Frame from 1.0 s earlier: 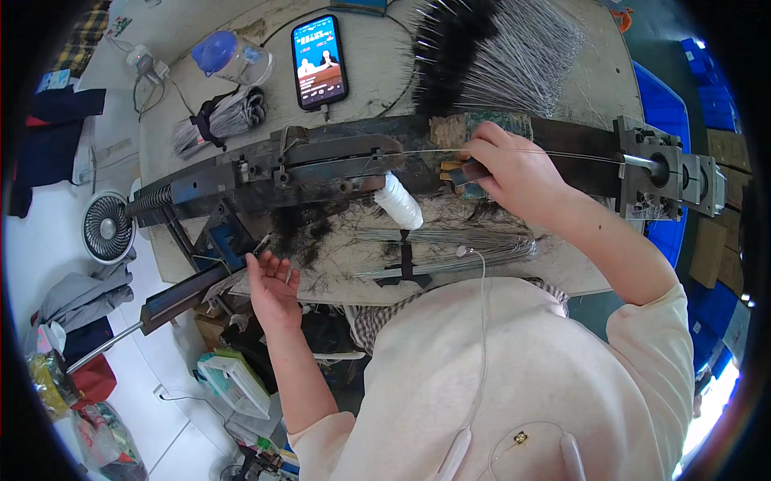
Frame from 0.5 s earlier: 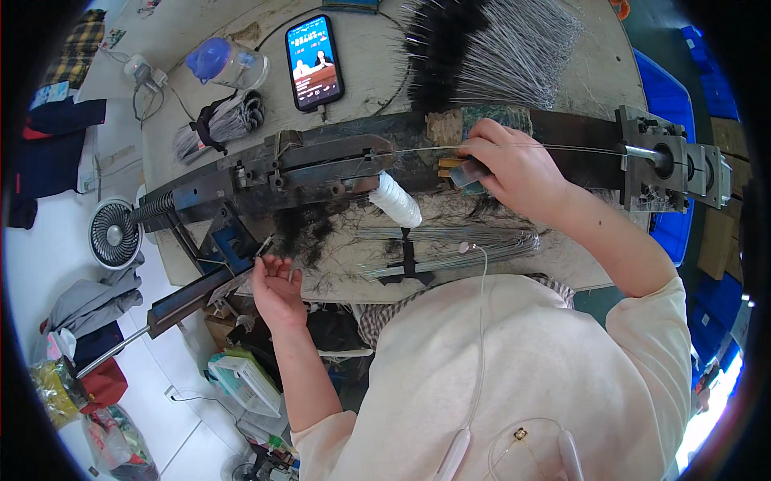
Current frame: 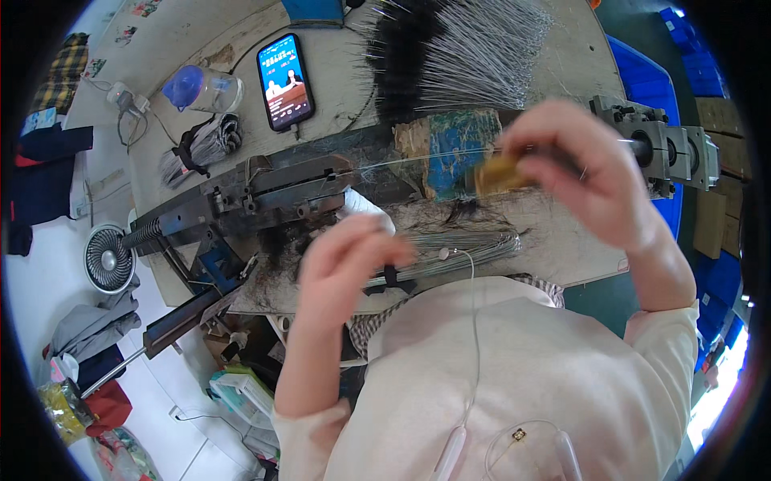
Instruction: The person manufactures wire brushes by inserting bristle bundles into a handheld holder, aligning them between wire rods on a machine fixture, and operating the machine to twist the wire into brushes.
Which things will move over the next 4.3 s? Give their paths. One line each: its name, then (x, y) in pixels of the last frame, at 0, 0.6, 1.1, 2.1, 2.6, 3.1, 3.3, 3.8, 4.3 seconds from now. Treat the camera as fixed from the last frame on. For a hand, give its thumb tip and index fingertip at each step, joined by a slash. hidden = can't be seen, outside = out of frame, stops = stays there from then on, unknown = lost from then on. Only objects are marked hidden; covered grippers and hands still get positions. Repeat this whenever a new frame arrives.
brass bristle holder: (501, 174) (407, 155) (395, 159) (395, 158) (392, 157) (398, 160) (404, 162) stops
flat metal blade: (560, 162) (437, 141) (402, 181) hidden hidden (484, 216) (533, 230) (514, 229) (650, 207)
folded brush wire: (464, 152) (464, 152) (464, 152) (441, 156) (437, 154) (492, 148) stops
black bristle bundle: hidden (412, 150) (393, 165) (396, 164) (393, 163) (398, 165) (407, 158) stops
left hand: (383, 239)/(399, 233) (394, 173)/(425, 174) (337, 168)/(413, 134) (329, 167)/(409, 131) (327, 165)/(408, 130) (335, 160)/(413, 137) (376, 176)/(414, 160) (221, 336)/(231, 328) (280, 300)/(282, 266)
right hand: (534, 170)/(513, 143) (443, 147)/(426, 131) (466, 172)/(435, 157) (480, 154)/(459, 144) (468, 151)/(456, 143) (505, 189)/(486, 164) (525, 231)/(508, 210) (518, 237)/(518, 228) (617, 194)/(615, 194)

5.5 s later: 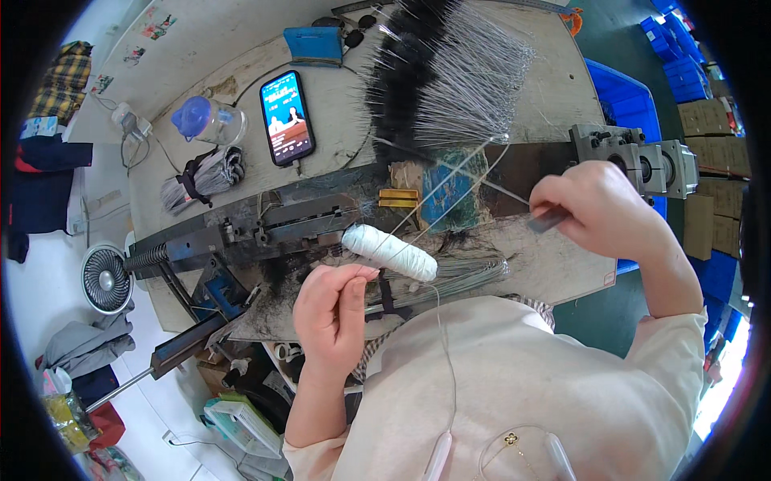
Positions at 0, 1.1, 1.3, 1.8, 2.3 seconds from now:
flat metal blade: (548, 220) (398, 225) (395, 217) (481, 273) (462, 245)
folded brush wire: (446, 198) (530, 181) (549, 180) (497, 177) (497, 177)
white wrapped clamp handle: (389, 251) (393, 254) (391, 255) (366, 250) (366, 250)
left hand: (358, 276)/(367, 271) (337, 259)/(334, 243) (392, 237)/(406, 227) (279, 288)/(296, 282) (246, 309)/(257, 304)
right hand: (558, 201)/(552, 190) (404, 212)/(402, 207) (397, 213)/(394, 206) (447, 258)/(428, 243) (450, 240)/(435, 226)

